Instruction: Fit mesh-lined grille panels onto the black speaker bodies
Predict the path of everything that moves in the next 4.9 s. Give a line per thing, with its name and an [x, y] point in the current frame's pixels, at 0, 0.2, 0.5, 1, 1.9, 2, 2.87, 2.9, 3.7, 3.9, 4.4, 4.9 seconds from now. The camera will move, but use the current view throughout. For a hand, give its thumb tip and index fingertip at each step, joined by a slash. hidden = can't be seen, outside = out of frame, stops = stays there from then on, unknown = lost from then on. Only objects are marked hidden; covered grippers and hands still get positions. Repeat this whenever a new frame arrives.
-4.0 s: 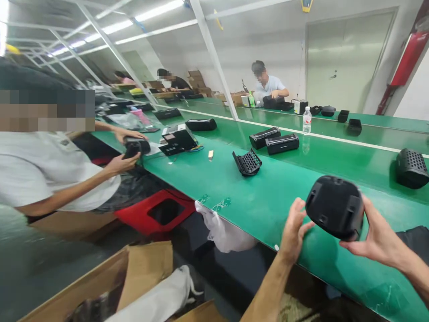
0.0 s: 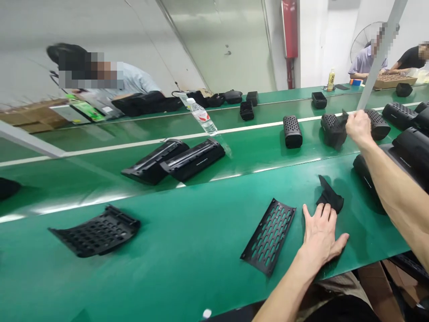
black perforated grille panel: [269, 235] [269, 235] [269, 235] [276, 239] [274, 255] [278, 257] [282, 262] [282, 262] [283, 262] [284, 262] stops
black mesh fabric sheet: hidden hidden [305, 209] [273, 234] [267, 261] [271, 263] [276, 267] [276, 267] [276, 267] [277, 267] stops
black mesh fabric sheet: [330, 196] [330, 196] [323, 202] stops
left hand: [350, 233]/[337, 212] [340, 218]/[334, 217] [294, 216]/[286, 199] [258, 243]/[258, 243] [239, 267]/[244, 256] [241, 270]/[246, 256] [249, 282]/[252, 262] [248, 282]/[252, 262] [248, 283]/[253, 260] [250, 284]/[253, 260] [241, 279]/[253, 264] [247, 276]/[255, 266]

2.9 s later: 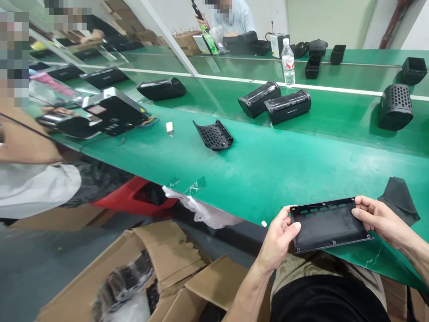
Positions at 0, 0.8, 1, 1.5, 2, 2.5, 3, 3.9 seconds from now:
left hand: [303, 222]/[303, 208] [303, 223]/[304, 208] [302, 224]/[304, 208] [298, 216]/[303, 211] [300, 216]/[303, 212] [302, 221]/[304, 209] [300, 219]/[304, 208] [292, 214]/[302, 209]

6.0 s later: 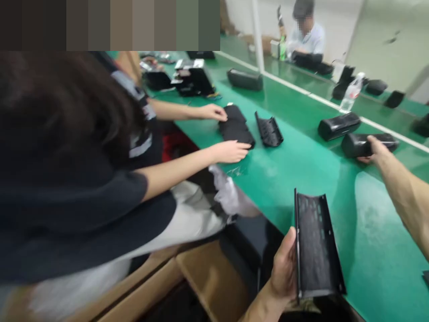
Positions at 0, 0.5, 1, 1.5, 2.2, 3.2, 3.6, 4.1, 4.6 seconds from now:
black speaker body: [380, 152] [383, 158] [412, 216] [405, 288] [396, 276] outside [427, 260] outside [406, 267]
black perforated grille panel: [317, 244] [304, 246] [334, 263] [360, 274] [362, 256] [426, 280] [399, 268] outside [396, 265]
black mesh fabric sheet: [316, 246] [309, 244] [335, 257] hidden hidden hidden hidden hidden hidden
left hand: [292, 231]/[327, 234] [289, 239]/[308, 231] [317, 257]/[333, 238] [361, 283]/[366, 224] [364, 266]/[358, 211] [366, 228]/[383, 207] [386, 277]/[359, 195] [376, 273]/[358, 209] [362, 222]/[351, 205]

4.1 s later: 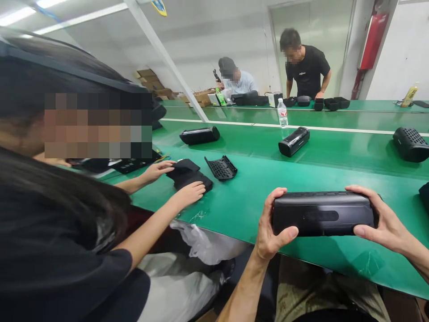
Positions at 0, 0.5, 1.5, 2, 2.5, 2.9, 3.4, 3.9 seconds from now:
black speaker body: [324, 214] [330, 215] [318, 218] [354, 170] [376, 142] stops
black perforated grille panel: [324, 233] [330, 217] [318, 217] [354, 170] [376, 142] stops
black perforated grille panel: [221, 168] [221, 168] [221, 168] [220, 165] [271, 189] [327, 215] [331, 220] [328, 219]
black mesh fabric sheet: [379, 213] [379, 213] [379, 213] [379, 213] [376, 210] [375, 199] [335, 206] [330, 214]
left hand: [296, 228]/[283, 193] [298, 201]/[299, 193] [293, 197]/[295, 190] [229, 163]/[217, 163] unknown
right hand: [352, 225]/[349, 190] [351, 205]/[345, 197] [346, 222]/[333, 207] unknown

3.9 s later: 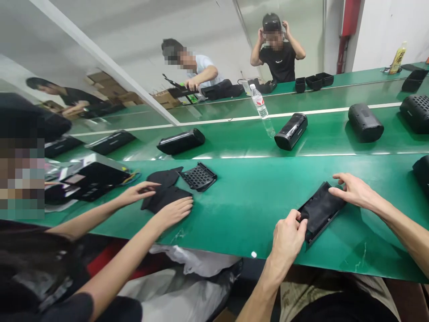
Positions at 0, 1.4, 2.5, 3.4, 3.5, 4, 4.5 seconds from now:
black perforated grille panel: [320, 215] [323, 231] [324, 232] [322, 231] [322, 231] [320, 229] [315, 230]
black mesh fabric sheet: [322, 208] [319, 233] [319, 234] [315, 232] [315, 232] [314, 229] [311, 228]
left hand: [303, 221]/[303, 222] [298, 234]/[296, 216] [295, 230]/[298, 222] [294, 228]/[298, 224] [294, 228]/[298, 223] [289, 225]/[296, 222] [285, 224]/[292, 227]
right hand: [331, 189]/[332, 181] [335, 218]/[333, 208] [335, 210]/[334, 209] [334, 210]/[333, 208] [334, 209]/[334, 208] [334, 211]/[339, 205] [334, 207]/[340, 206]

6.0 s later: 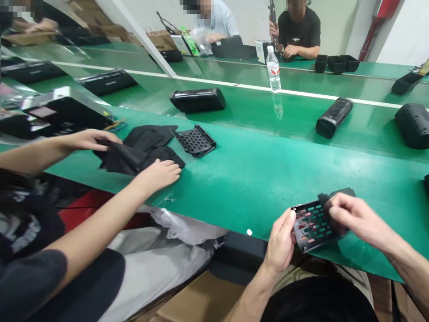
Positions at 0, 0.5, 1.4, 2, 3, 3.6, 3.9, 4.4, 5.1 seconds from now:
black perforated grille panel: [316, 224] [328, 229] [331, 234] [333, 236] [332, 235] [329, 235] [329, 234] [324, 232] [320, 228]
black mesh fabric sheet: [337, 209] [328, 231] [331, 236] [333, 237] [332, 237] [329, 237] [329, 236] [324, 233] [320, 230]
left hand: [299, 208]/[305, 210] [293, 212]/[299, 215] [308, 224]/[307, 217] [308, 225]/[307, 216] [302, 230]/[306, 218] [300, 237]/[304, 215] [301, 237]/[303, 216] [289, 220]/[296, 209] [277, 221]/[295, 208]
right hand: [330, 209]/[340, 220] [350, 208]/[350, 206] [352, 214]/[353, 220] [355, 215]/[355, 221] [355, 218]/[353, 221] [357, 219]/[356, 220] [354, 218]/[355, 220] [354, 212]/[353, 218] [349, 213]/[349, 217]

